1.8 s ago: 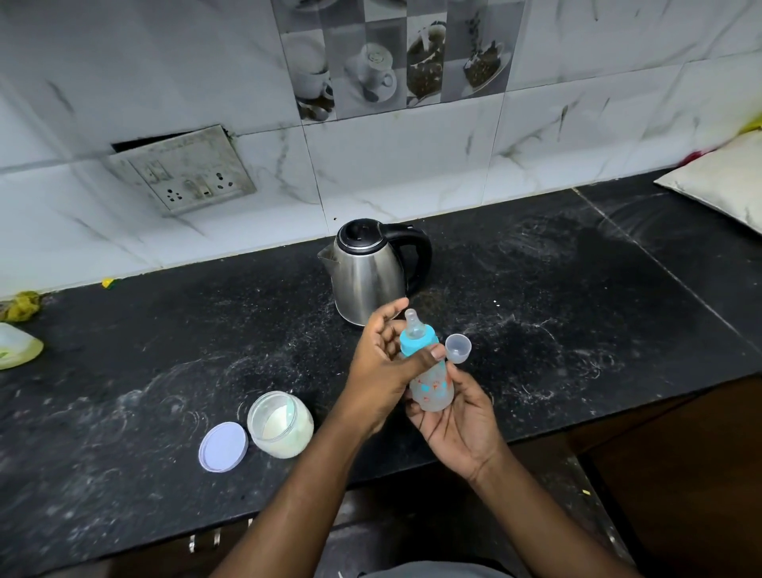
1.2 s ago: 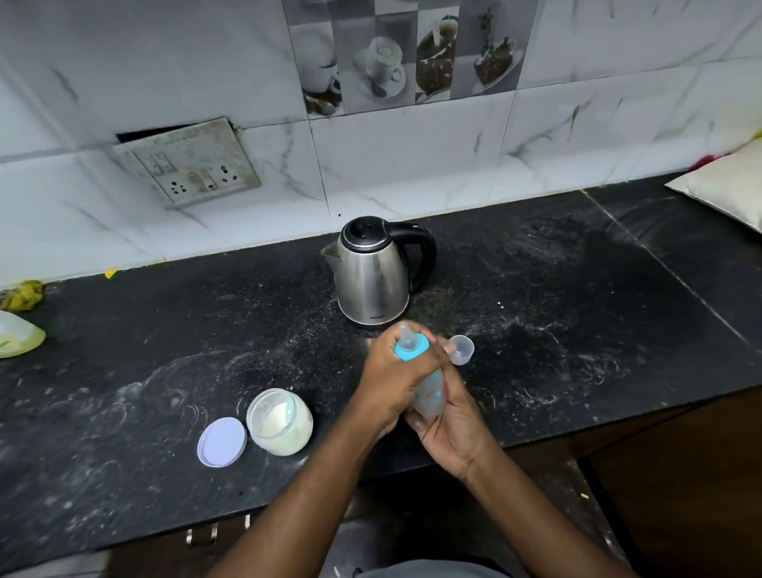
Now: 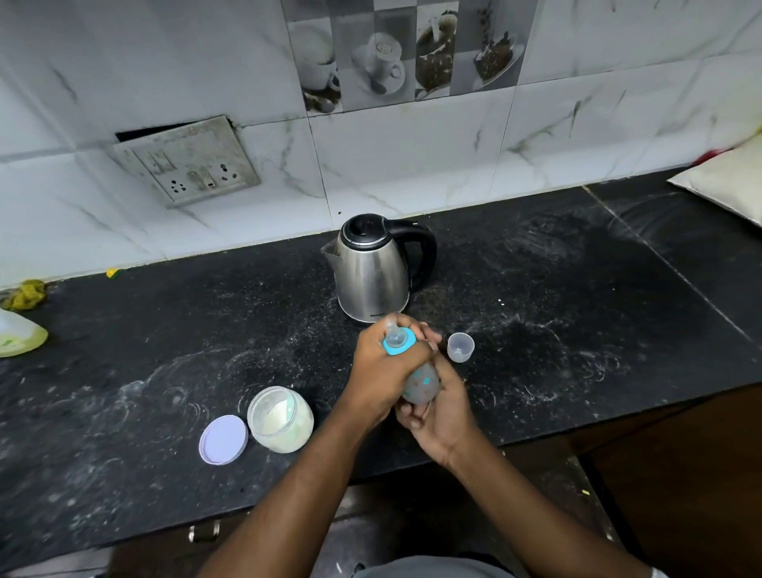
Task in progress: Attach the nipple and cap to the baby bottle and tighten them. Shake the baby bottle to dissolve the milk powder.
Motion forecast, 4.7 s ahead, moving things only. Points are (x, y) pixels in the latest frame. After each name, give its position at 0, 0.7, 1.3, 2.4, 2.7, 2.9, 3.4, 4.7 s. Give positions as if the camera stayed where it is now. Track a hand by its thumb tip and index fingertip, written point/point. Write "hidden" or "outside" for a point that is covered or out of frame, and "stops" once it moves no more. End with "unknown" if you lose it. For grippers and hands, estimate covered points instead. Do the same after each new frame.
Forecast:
clear baby bottle: (418, 379) (420, 378) (392, 383) (392, 388) (397, 400) (398, 417) (384, 412) (399, 367)
nipple with blue screw ring: (399, 340) (414, 347) (391, 361) (403, 374) (406, 377) (400, 394) (380, 375) (414, 328)
clear plastic bottle cap: (460, 347) (460, 347) (454, 337) (409, 362) (402, 361) (394, 376) (375, 362) (419, 316)
left hand: (430, 350)/(424, 341) (449, 382)/(432, 337) (423, 384)/(392, 351) (428, 400)/(383, 331) (431, 404)/(385, 329) (432, 417)/(381, 347) (409, 400)/(357, 341) (395, 459)/(376, 412)
right hand: (425, 348)/(394, 358) (413, 360)/(398, 379) (444, 348)/(459, 322) (416, 380)/(388, 349) (393, 376)/(409, 362) (382, 385)/(403, 373) (390, 389)/(379, 342) (401, 361)/(422, 297)

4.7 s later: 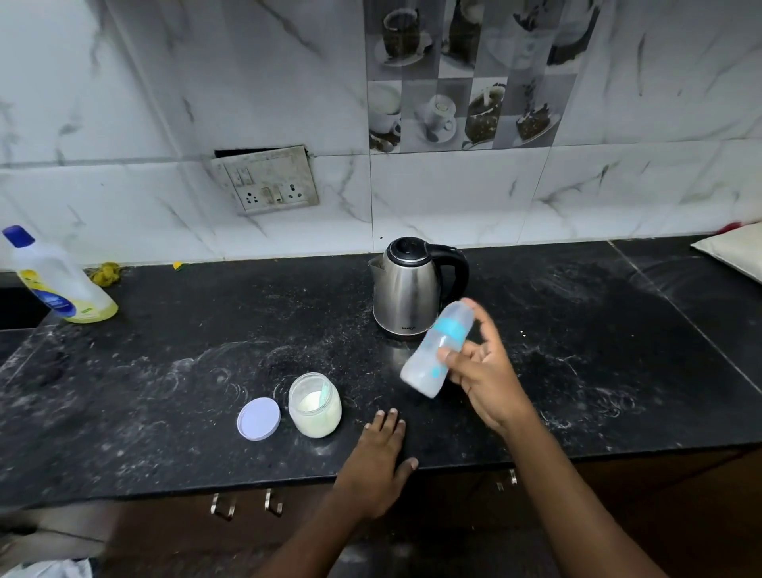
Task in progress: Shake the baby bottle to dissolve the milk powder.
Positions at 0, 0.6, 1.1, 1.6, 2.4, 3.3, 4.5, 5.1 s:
clear baby bottle: (432, 361) (444, 343) (451, 334) (432, 364) (428, 381) (458, 332) (455, 329) (432, 350)
nipple with blue screw ring: (449, 329) (470, 316) (476, 307) (449, 329) (441, 343) (486, 305) (488, 303) (452, 314)
clear plastic bottle cap: (457, 315) (481, 304) (487, 295) (455, 312) (447, 326) (497, 295) (500, 294) (461, 298)
left hand: (414, 455)/(400, 412) (412, 456)/(391, 416) (410, 465)/(385, 433) (413, 462)/(389, 411) (416, 461)/(390, 412) (414, 461)/(389, 411) (415, 462)/(389, 419) (413, 464)/(390, 412)
right hand: (436, 354)/(458, 304) (450, 341)/(478, 293) (460, 331)/(487, 286) (439, 354)/(458, 298) (434, 371)/(449, 310) (466, 331)/(492, 289) (465, 326)/(496, 284) (443, 340)/(466, 287)

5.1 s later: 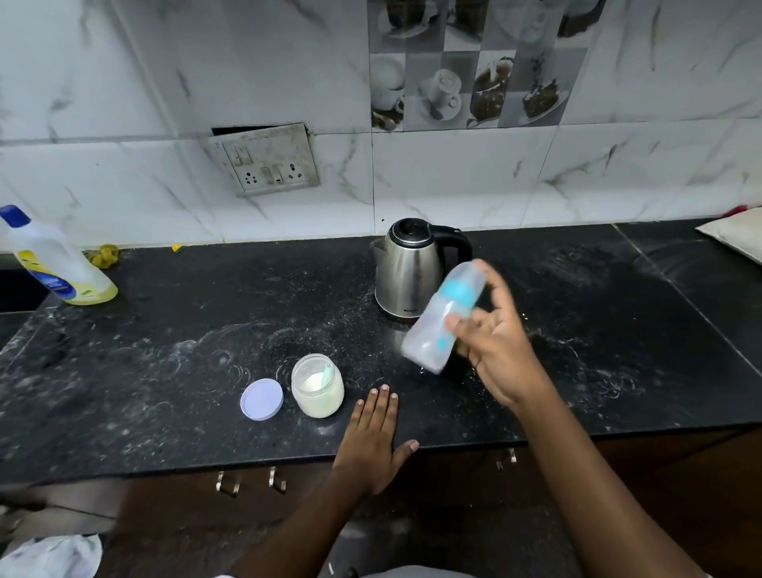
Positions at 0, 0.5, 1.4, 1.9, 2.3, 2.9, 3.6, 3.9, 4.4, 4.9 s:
clear baby bottle: (436, 330) (444, 317) (429, 347) (435, 342) (452, 336) (473, 335) (451, 370) (461, 349) (449, 353) (455, 354)
nipple with blue screw ring: (457, 294) (475, 286) (443, 309) (453, 301) (473, 299) (504, 307) (468, 330) (482, 312) (468, 315) (479, 317)
clear plastic bottle cap: (467, 278) (487, 275) (450, 290) (461, 284) (482, 283) (517, 297) (474, 310) (491, 294) (477, 299) (490, 300)
right hand: (447, 320)/(472, 267) (455, 313)/(482, 269) (440, 334)/(456, 278) (448, 323)/(469, 271) (462, 326)/(481, 275) (484, 330)/(511, 290) (462, 360)/(479, 294) (470, 342)/(492, 284) (459, 345)/(485, 284) (469, 342)/(498, 285)

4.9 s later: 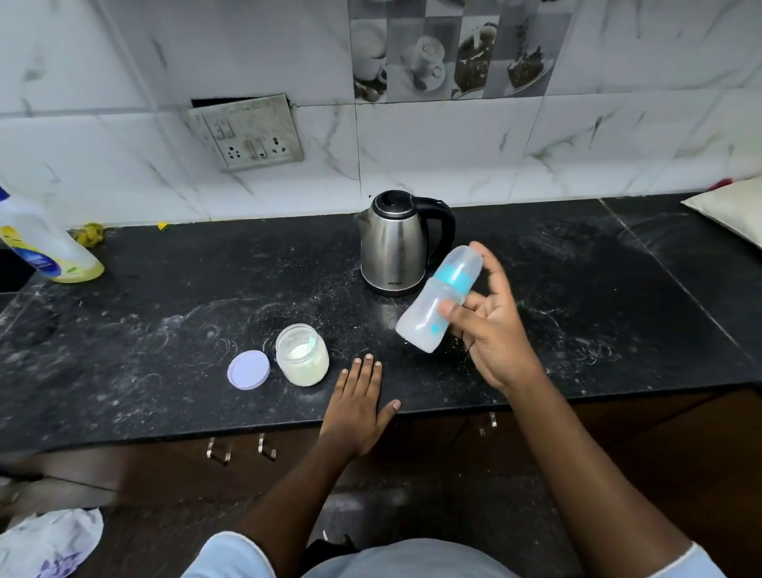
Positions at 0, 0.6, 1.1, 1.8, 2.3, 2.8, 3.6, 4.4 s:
clear baby bottle: (430, 315) (453, 300) (451, 310) (435, 325) (438, 324) (443, 327) (454, 314) (446, 324)
nipple with blue screw ring: (452, 279) (483, 271) (479, 277) (454, 286) (458, 286) (462, 289) (481, 281) (466, 287)
clear plastic bottle cap: (463, 262) (496, 259) (490, 263) (463, 268) (468, 268) (471, 270) (492, 266) (475, 271)
right hand: (442, 303)/(472, 248) (461, 296)/(492, 253) (462, 302)/(490, 254) (445, 314)/(466, 255) (449, 314)/(470, 256) (453, 317)/(472, 257) (462, 312)/(486, 259) (455, 317)/(475, 260)

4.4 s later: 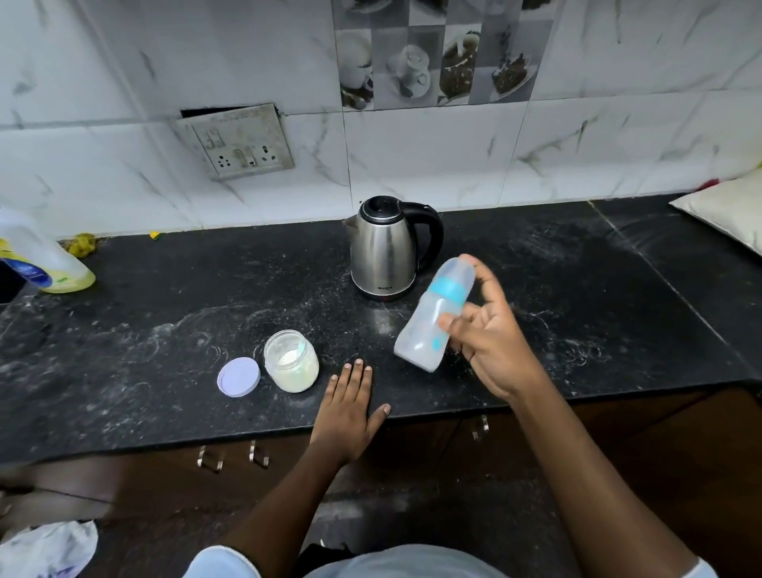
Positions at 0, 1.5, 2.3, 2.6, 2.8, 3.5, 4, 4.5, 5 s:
clear baby bottle: (429, 328) (426, 346) (426, 349) (424, 347) (424, 348) (437, 328) (431, 340) (427, 336) (432, 333)
nipple with blue screw ring: (448, 291) (441, 307) (442, 310) (443, 309) (441, 312) (466, 300) (451, 304) (449, 301) (454, 298)
clear plastic bottle cap: (456, 274) (449, 289) (449, 292) (451, 292) (450, 294) (478, 289) (460, 289) stops
right hand: (436, 321)/(456, 263) (436, 333)/(454, 275) (436, 337)/(456, 275) (432, 334)/(455, 277) (431, 332)/(458, 279) (446, 318)/(476, 279) (437, 323)/(462, 277) stops

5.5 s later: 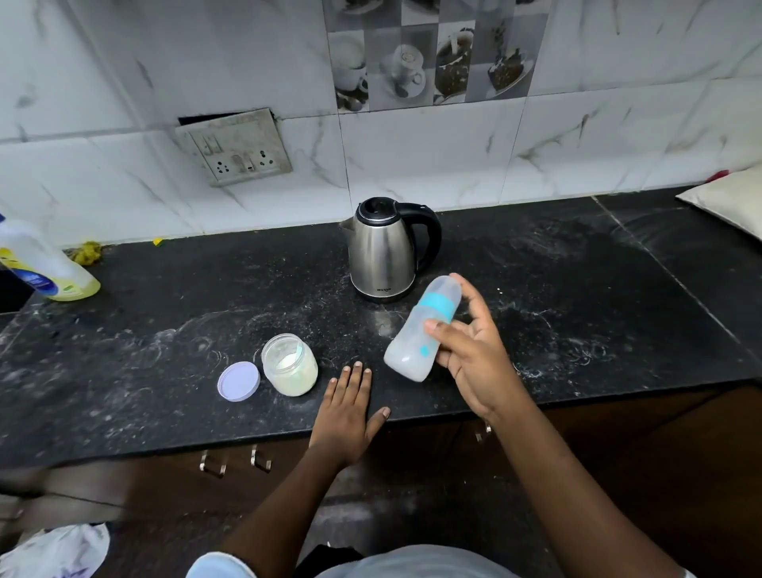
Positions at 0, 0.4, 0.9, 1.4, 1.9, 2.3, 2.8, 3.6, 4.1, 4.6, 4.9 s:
clear baby bottle: (417, 341) (408, 345) (411, 344) (408, 341) (406, 344) (420, 328) (410, 336) (411, 337) (401, 335) (397, 345) (394, 347)
nipple with blue screw ring: (436, 305) (425, 308) (426, 306) (425, 303) (423, 306) (444, 294) (428, 297) (430, 300) (404, 318) (400, 330) (398, 331)
clear plastic bottle cap: (444, 290) (432, 294) (432, 289) (432, 286) (430, 289) (454, 281) (436, 282) (439, 283) (405, 307) (401, 321) (400, 321)
left hand: (385, 408)/(364, 374) (385, 409)/(364, 373) (385, 408)/(363, 373) (385, 407)/(363, 374) (385, 408)/(363, 370) (385, 408)/(364, 378) (385, 408)/(363, 375) (385, 408)/(364, 372) (383, 407)/(363, 367) (384, 408)/(363, 368) (386, 390)/(368, 347)
right hand: (425, 326)/(447, 279) (418, 325)/(436, 282) (422, 321)/(441, 274) (417, 324)/(439, 272) (415, 325)/(434, 275) (429, 314)/(452, 273) (420, 315)/(441, 269) (420, 322)/(446, 272) (394, 339)/(423, 281) (389, 353)/(416, 303) (404, 347)/(434, 303)

